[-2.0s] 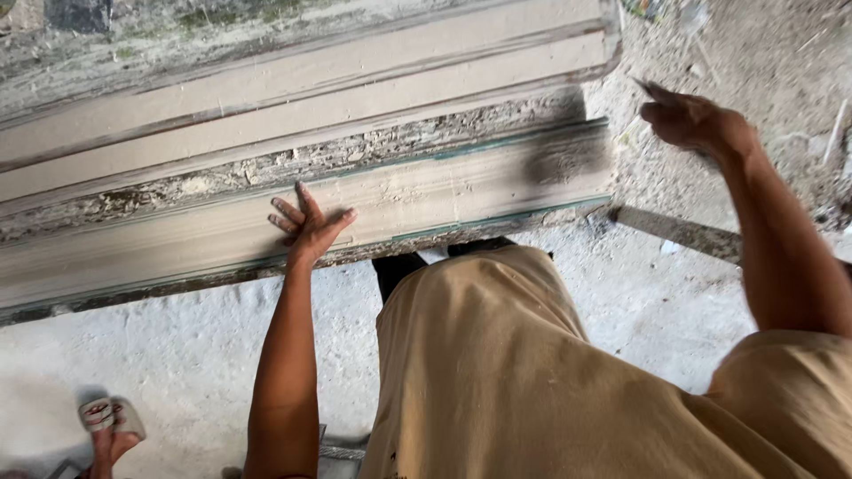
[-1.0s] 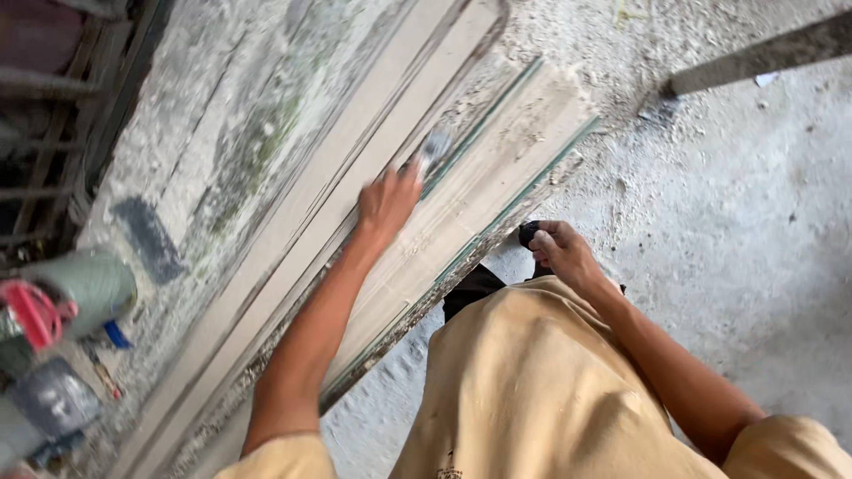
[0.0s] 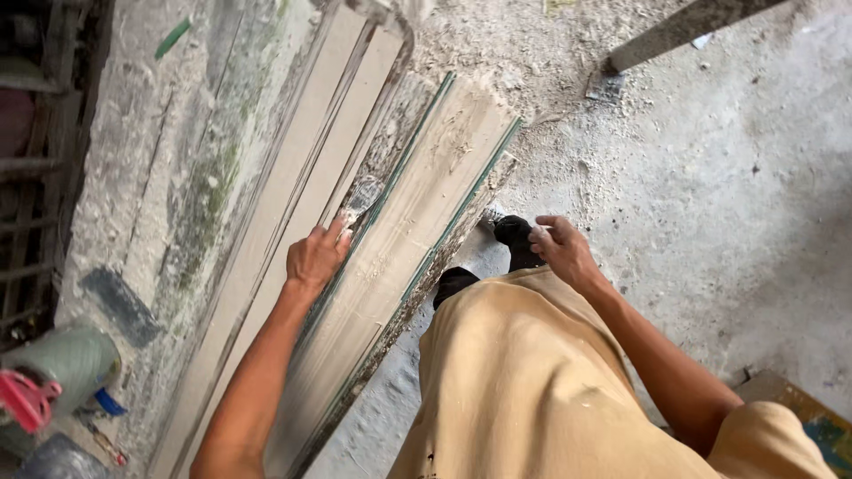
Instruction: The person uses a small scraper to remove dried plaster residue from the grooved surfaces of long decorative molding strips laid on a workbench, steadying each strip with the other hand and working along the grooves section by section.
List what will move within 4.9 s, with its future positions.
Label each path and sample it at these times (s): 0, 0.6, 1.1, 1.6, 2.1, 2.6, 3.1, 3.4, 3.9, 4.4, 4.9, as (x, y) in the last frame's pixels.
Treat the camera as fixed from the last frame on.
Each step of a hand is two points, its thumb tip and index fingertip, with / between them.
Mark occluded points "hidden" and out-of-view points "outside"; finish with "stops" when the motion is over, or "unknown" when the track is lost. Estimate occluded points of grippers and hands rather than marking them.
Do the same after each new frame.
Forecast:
small metal scraper: (358, 204) (546, 160) (518, 181) (542, 145) (501, 115) (498, 122) (468, 96) (460, 91) (423, 45) (412, 136) outside
left hand: (360, 220)/(355, 192) (524, 186)/(514, 157) (436, 224)/(421, 218) (470, 181)/(442, 154) (504, 147)/(439, 93) (501, 160)/(437, 104) (503, 157)/(438, 99) (502, 156)/(438, 100) (493, 133)/(433, 96) (425, 172)/(359, 191) (434, 166)/(367, 182)
right hand: (534, 227)/(534, 219) (527, 166)/(506, 164) (517, 167)/(520, 147) (537, 132)/(530, 127) (501, 115)/(494, 113) (490, 110)/(488, 116) (471, 99)/(479, 113) (459, 93)/(461, 101) (432, 51)/(425, 50) (421, 128)/(400, 131) outside

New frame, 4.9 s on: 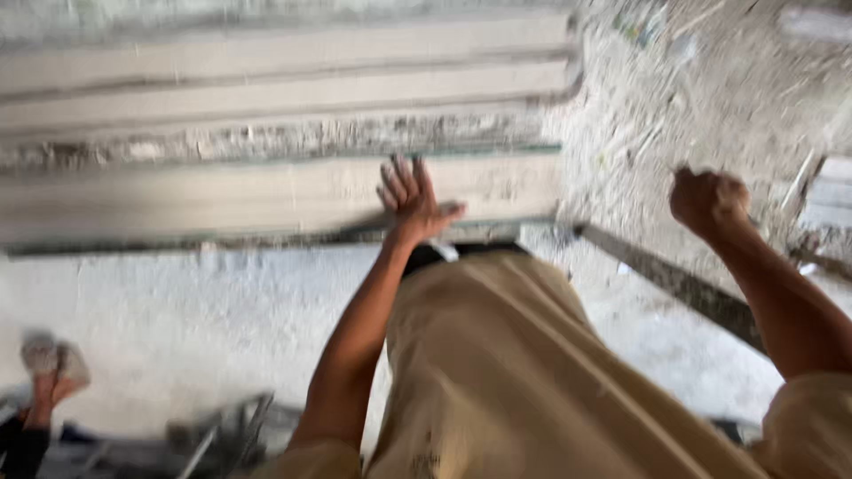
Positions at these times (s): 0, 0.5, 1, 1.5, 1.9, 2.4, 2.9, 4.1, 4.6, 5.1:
small metal scraper: (684, 177) (629, 175) (562, 160) (535, 159) (440, 164) (512, 159) (486, 162) (464, 162) (291, 172) (317, 167)
left hand: (475, 195)/(418, 140) (476, 198)/(419, 143) (477, 200)/(420, 144) (468, 200)/(410, 146) (375, 172)/(294, 154) (378, 186)/(303, 154) (375, 189)/(303, 156) (378, 186)/(304, 150) (220, 170)/(148, 172) (223, 185)/(158, 172)
right hand: (649, 166)/(655, 158) (610, 175)/(612, 155) (565, 168)/(555, 152) (538, 167)/(524, 148) (430, 174)/(421, 160) (492, 169)/(484, 152) (468, 168)/(462, 157) (459, 172)/(462, 159) (282, 181)/(277, 168) (320, 176)/(308, 171)

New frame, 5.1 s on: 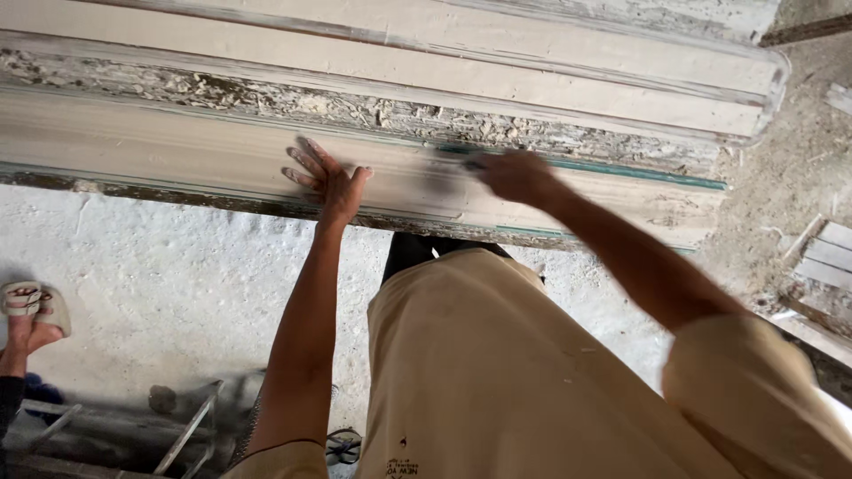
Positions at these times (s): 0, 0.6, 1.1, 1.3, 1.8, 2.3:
small metal scraper: (477, 164) (554, 175) (266, 137) (248, 134) (487, 172) (211, 137)
left hand: (371, 163)/(300, 136) (365, 158)/(302, 131) (292, 168)/(276, 151) (177, 153)/(184, 158) (195, 147)/(198, 157) (110, 116)/(92, 99)
right hand: (480, 173)/(461, 165) (544, 182)/(543, 164) (268, 170)/(260, 160) (243, 145)/(247, 135) (477, 179)/(481, 162) (208, 144)/(222, 135)

